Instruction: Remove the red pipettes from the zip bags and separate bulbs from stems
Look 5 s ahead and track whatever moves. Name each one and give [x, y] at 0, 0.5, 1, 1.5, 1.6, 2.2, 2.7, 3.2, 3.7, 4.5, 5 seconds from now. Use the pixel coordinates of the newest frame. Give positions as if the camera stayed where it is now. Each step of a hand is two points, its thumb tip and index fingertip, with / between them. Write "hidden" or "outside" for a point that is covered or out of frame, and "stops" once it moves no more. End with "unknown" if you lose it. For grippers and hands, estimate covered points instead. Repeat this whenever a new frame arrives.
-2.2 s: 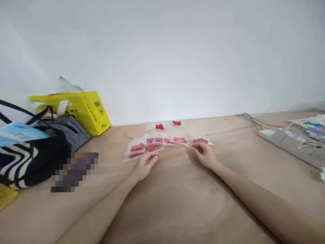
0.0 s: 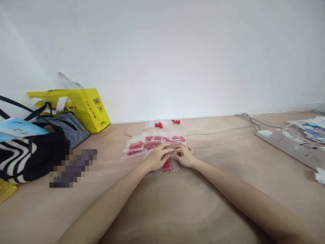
clear zip bag: [166, 165] [165, 166] [165, 166] [167, 166] [168, 166] [166, 165] [170, 163] [169, 162] [170, 162] [171, 161] [168, 160]
pair of red-bulb pipettes: hidden hidden hidden hidden hidden hidden hidden hidden hidden [184, 156] [193, 152]
left hand: [169, 155]/[175, 152] [168, 155]/[171, 157] [170, 155]/[176, 156] [171, 156]/[173, 160] [171, 156]/[173, 160] [164, 175]/[166, 157] [168, 171]/[169, 155] [167, 170]/[169, 155] [168, 169]/[170, 155] [167, 169]/[170, 157] [162, 167]/[165, 157]
right hand: [171, 155]/[174, 160] [174, 155]/[174, 159] [173, 158]/[174, 161] [175, 156]/[175, 161] [175, 156]/[176, 160] [175, 162]/[174, 159] [177, 169]/[174, 153] [177, 168]/[175, 156] [175, 164]/[175, 160] [183, 162]/[182, 155] [195, 156]/[194, 155]

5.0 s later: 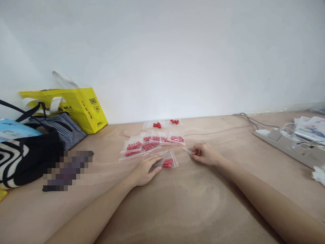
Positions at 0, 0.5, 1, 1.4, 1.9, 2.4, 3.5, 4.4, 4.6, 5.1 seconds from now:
pair of red-bulb pipettes: [192, 152] [183, 153] hidden hidden hidden hidden [182, 153] stops
pair of red-bulb pipettes: hidden hidden hidden [173, 164] [173, 163] [173, 163] [206, 149] [188, 153] stops
right hand: [194, 157]/[193, 156] [186, 150]/[187, 153] [176, 159]/[170, 159] [171, 176]/[167, 165] [171, 172]/[172, 165] [171, 168]/[171, 164] [206, 152]/[204, 150] [189, 150]/[189, 156] [185, 152]/[185, 155] [168, 172]/[170, 168]

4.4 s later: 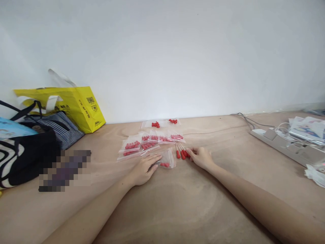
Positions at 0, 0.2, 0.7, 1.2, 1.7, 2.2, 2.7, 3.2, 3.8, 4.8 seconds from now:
clear zip bag: [164, 160] [164, 160] [161, 162] [163, 158] [165, 159] [164, 159] [164, 158] [199, 139] stops
clear zip bag: [176, 137] [176, 137] [176, 137] [176, 137] [176, 137] [176, 137] [176, 137] [176, 137] [176, 137] [167, 159]
red-bulb pipette: hidden hidden [163, 165] [188, 157] [198, 153] [187, 151] [187, 148] [186, 145] stops
right hand: [187, 149]/[187, 155] [183, 151]/[183, 155] [166, 171]/[168, 167] [192, 158]/[191, 157] [200, 158]/[200, 158] [183, 150]/[185, 154] [171, 152]/[174, 157] [209, 137]/[205, 138] [189, 145]/[189, 144] [179, 161]/[179, 164]

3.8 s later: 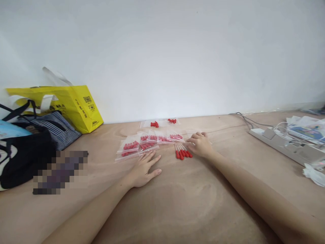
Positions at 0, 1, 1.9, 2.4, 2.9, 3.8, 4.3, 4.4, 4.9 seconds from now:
clear zip bag: [176, 137] [166, 159] [164, 167] [163, 167] [158, 165] [160, 168] stops
pair of red-bulb pipettes: [179, 153] hidden [177, 147] stops
left hand: [161, 172]/[162, 156] [163, 180]/[163, 150] [162, 187]/[165, 161] [164, 179]/[163, 160] [182, 172]/[172, 170] [171, 163]/[170, 170] [171, 161]/[174, 161] [171, 163]/[177, 161] [172, 164]/[173, 168]
right hand: [189, 145]/[188, 144] [179, 162]/[179, 165] [176, 153]/[172, 149] [181, 166]/[175, 162] [180, 164]/[183, 164] [176, 167]/[176, 165] [175, 166]/[175, 167] [175, 166]/[175, 167] [175, 170]/[175, 168]

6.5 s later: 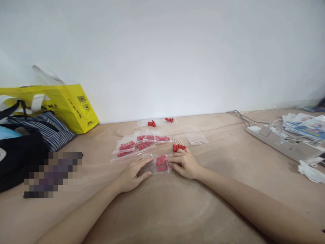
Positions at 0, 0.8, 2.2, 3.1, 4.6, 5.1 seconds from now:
pair of red-bulb pipettes: hidden [164, 162] [189, 141] [185, 145] stops
pair of red-bulb pipettes: hidden hidden hidden hidden [196, 136] [189, 143]
right hand: [171, 164]/[165, 162] [162, 170]/[163, 161] [189, 144]/[187, 141] [175, 161]/[174, 161] [195, 137]/[197, 136] [187, 145]/[186, 143]

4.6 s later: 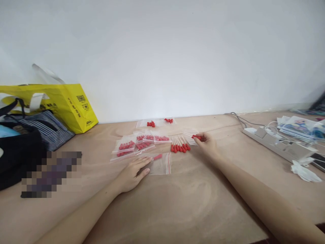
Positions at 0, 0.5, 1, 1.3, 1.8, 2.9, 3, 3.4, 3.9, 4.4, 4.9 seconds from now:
clear zip bag: [158, 164] [159, 164] [159, 164] [159, 164] [159, 164] [159, 164] [159, 165] [156, 160] [157, 160] [160, 163] [197, 136]
pair of red-bulb pipettes: [195, 137] [188, 143] stops
red-bulb pipette: [157, 157] [157, 157] [157, 157] [157, 157] [157, 157] [160, 160] [161, 161] [186, 140] [189, 144] stops
left hand: [149, 169]/[153, 159] [149, 170]/[154, 159] [149, 170]/[154, 159] [149, 170]/[153, 159] [150, 170]/[154, 161] [150, 170]/[155, 161] [150, 170]/[155, 161] [148, 167]/[150, 159] [148, 168]/[150, 159] [149, 168]/[153, 159] [155, 148]/[157, 141]
right hand: [194, 137]/[196, 137] [186, 146]/[185, 143] [190, 141]/[190, 142] [171, 161]/[171, 162] [163, 162]/[164, 158] [164, 162]/[163, 158] [165, 161]/[165, 159] [190, 139]/[191, 141] [183, 146]/[185, 147] [174, 158]/[166, 158] [207, 137]/[205, 134]

